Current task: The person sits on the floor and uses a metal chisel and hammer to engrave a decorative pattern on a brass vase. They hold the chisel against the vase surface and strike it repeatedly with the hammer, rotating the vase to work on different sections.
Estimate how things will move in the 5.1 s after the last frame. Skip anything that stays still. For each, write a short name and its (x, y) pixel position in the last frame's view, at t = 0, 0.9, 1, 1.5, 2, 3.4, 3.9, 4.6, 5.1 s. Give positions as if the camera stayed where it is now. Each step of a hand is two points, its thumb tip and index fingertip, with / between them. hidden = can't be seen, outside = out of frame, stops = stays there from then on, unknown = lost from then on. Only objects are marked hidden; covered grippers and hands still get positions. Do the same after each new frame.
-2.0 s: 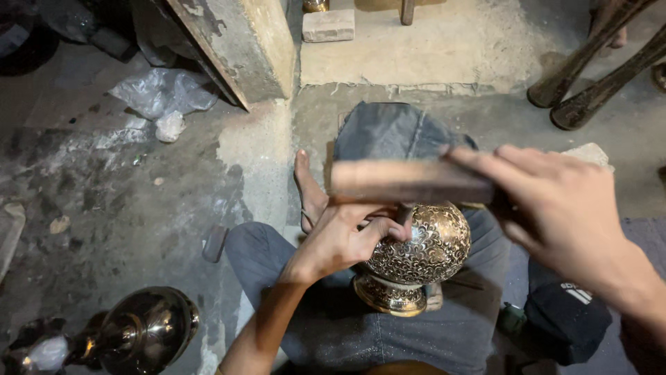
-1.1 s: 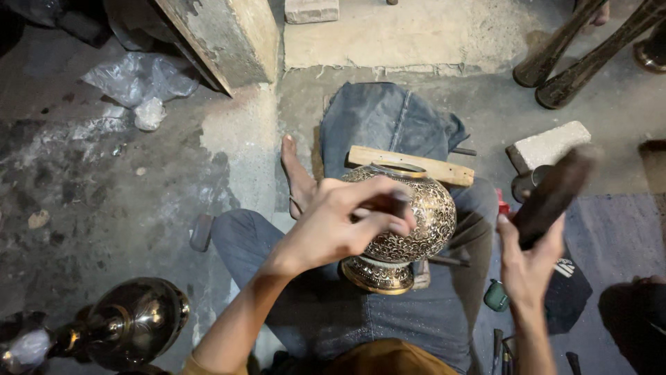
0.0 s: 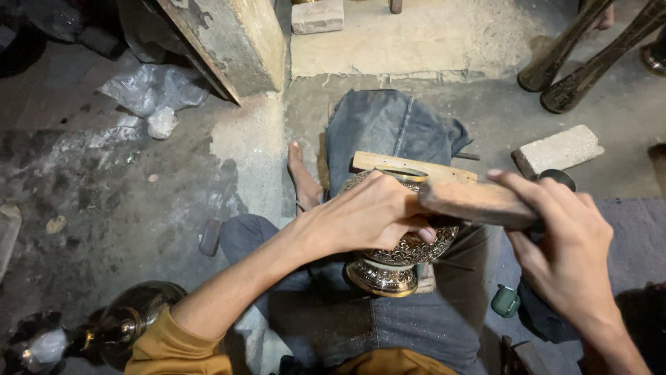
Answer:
metal chisel: (435, 221) (447, 220) (448, 220) (446, 220) (447, 224) (399, 192) (400, 191) (400, 194) (401, 202)
wooden stick mallet: (487, 204) (554, 192) (622, 231) (577, 203) (547, 205) (533, 155) (492, 128) (472, 112) (424, 173)
left hand: (431, 234)/(452, 207) (425, 231)/(453, 206) (430, 238)/(457, 209) (429, 238)/(455, 212) (419, 232)/(449, 211) (396, 207)/(406, 189) (386, 201)/(395, 193) (385, 206)/(398, 200) (390, 203)/(403, 189)
right hand: (515, 234)/(506, 184) (538, 219)/(561, 182) (544, 207)/(596, 174) (545, 231)/(566, 184) (503, 224)/(527, 193) (496, 196)/(502, 194) (489, 158)/(474, 129) (499, 177)/(483, 145) (484, 173)/(473, 149)

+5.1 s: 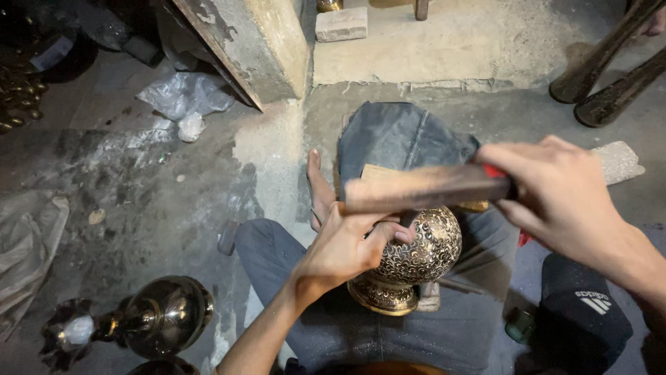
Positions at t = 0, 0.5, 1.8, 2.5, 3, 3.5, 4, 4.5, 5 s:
metal chisel: (406, 220) (418, 215) (428, 212) (435, 215) (436, 217) (430, 224) (442, 224) (451, 234) (452, 243)
wooden stick mallet: (435, 189) (520, 141) (606, 141) (559, 166) (530, 182) (479, 204) (555, 194) (552, 210) (521, 226)
left hand: (394, 220)/(409, 206) (398, 224)/(414, 210) (407, 223)/(421, 207) (411, 225)/(430, 207) (409, 226)/(431, 209) (411, 223)/(433, 209) (411, 231)/(438, 217) (412, 233)/(446, 224) (422, 243)/(447, 235)
right hand: (498, 192)/(487, 167) (516, 200)/(498, 164) (497, 177)/(516, 140) (502, 198)/(513, 175) (504, 213)/(495, 177) (502, 217)/(513, 201) (526, 236)/(519, 205) (525, 245)/(518, 209) (504, 233)/(506, 197)

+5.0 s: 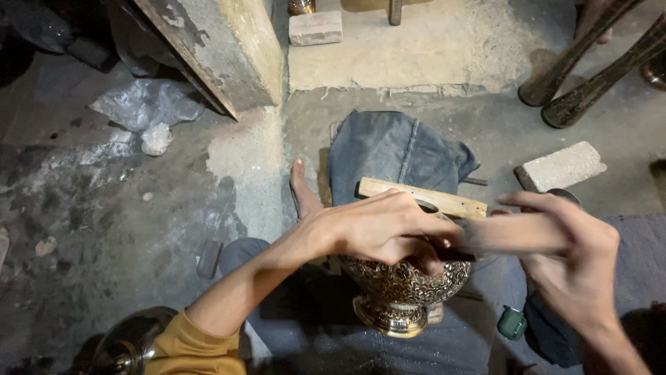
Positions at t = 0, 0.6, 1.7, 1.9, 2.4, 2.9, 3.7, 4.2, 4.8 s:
metal chisel: (454, 253) (450, 240) (454, 236) (452, 237) (447, 237) (442, 238) (434, 231) (434, 221) (438, 227)
wooden stick mallet: (522, 234) (557, 223) (628, 245) (573, 222) (531, 225) (493, 232) (486, 217) (481, 216) (486, 205)
left hand: (424, 255)/(448, 245) (405, 236)/(452, 224) (428, 242)/(453, 229) (420, 245)/(444, 234) (417, 246)/(433, 233) (415, 242)/(430, 234) (412, 239)/(429, 227) (414, 229)/(436, 215) (414, 232)/(429, 222)
right hand: (506, 242)/(506, 207) (512, 224)/(525, 198) (569, 232)/(615, 200) (512, 237)/(531, 204) (497, 235)/(513, 198) (493, 249)/(505, 216) (504, 246)/(507, 210) (503, 243)/(503, 210) (496, 242)/(500, 203)

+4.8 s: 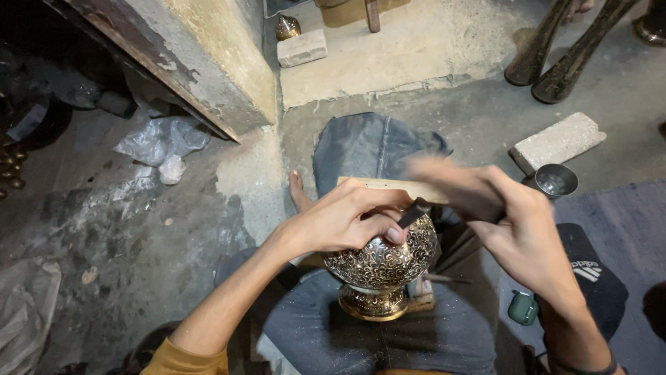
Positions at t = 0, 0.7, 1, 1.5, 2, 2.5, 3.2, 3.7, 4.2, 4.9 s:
metal chisel: (412, 215) (423, 215) (391, 203) (372, 228) (356, 220) (301, 174) (411, 217) (409, 223) (412, 217) (418, 220)
wooden stick mallet: (460, 187) (514, 193) (520, 211) (557, 216) (444, 198) (454, 176) (495, 174) (431, 193) (533, 157) (482, 180)
left hand: (388, 221)/(404, 210) (402, 227)/(423, 206) (384, 217)/(405, 197) (374, 242)/(380, 226) (360, 223)/(371, 212) (317, 172)/(310, 168) (396, 230)/(406, 215) (398, 234)/(404, 217) (396, 232)/(404, 215) (403, 235)/(413, 216)
right hand: (476, 223)/(472, 184) (483, 213)/(494, 192) (498, 232)/(506, 214) (510, 246)/(514, 235) (508, 224)/(504, 188) (437, 231)/(441, 204) (526, 193)/(520, 162) (484, 205)/(449, 160) (484, 190)/(500, 141) (481, 222)/(485, 166)

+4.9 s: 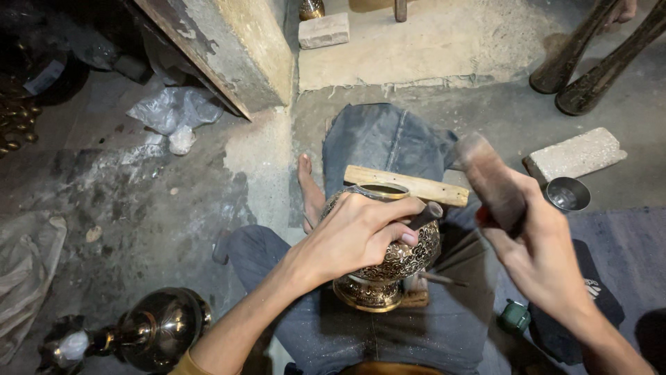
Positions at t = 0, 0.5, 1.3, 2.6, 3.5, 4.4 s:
metal chisel: (423, 218) (418, 212) (409, 205) (410, 211) (411, 216) (404, 209)
wooden stick mallet: (492, 184) (509, 203) (467, 145) (467, 163) (418, 187) (473, 143)
left hand: (405, 231)/(417, 213) (398, 227)/(417, 206) (397, 219)/(406, 201) (389, 222)/(403, 206) (392, 227)/(402, 213) (388, 221)/(397, 207)
right hand: (485, 227)/(497, 171) (528, 241)/(538, 184) (496, 182)/(477, 124) (484, 205)/(475, 138) (480, 207)/(445, 154) (512, 169)/(483, 103)

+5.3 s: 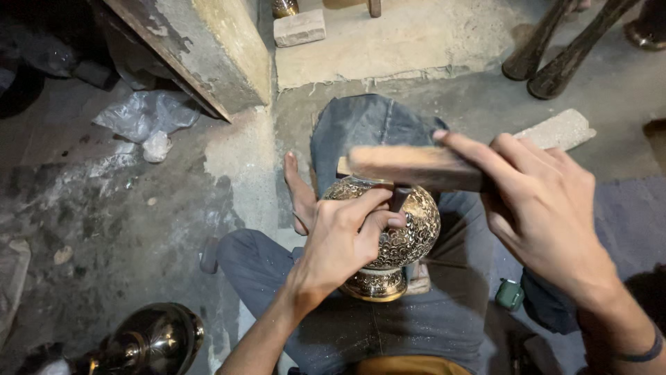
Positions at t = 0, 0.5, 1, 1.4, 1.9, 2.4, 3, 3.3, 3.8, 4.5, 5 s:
metal chisel: (398, 200) (411, 197) (427, 199) (419, 208) (426, 213) (426, 205) (433, 205) (428, 208) (403, 220) (405, 223) (400, 229)
wooden stick mallet: (425, 169) (531, 221) (540, 160) (470, 192) (467, 192) (538, 175) (587, 160) (464, 186) (516, 196) (567, 181) (445, 196)
left hand: (382, 210)/(391, 196) (402, 212)/(415, 187) (411, 212)/(418, 197) (407, 216)/(410, 205) (410, 225)/(416, 208) (409, 221)/(419, 201) (415, 224)/(425, 201) (419, 225)/(426, 199) (391, 231)/(404, 208) (388, 233)/(406, 215) (387, 227)/(403, 214)
right hand: (494, 190)/(457, 135) (480, 235)/(503, 216) (564, 181)/(595, 143) (519, 210)/(498, 157) (521, 201)/(503, 163) (549, 206)/(558, 151) (517, 202)/(541, 146) (497, 209)/(497, 147) (479, 220)/(500, 192) (533, 211)/(533, 177) (488, 219)/(469, 165)

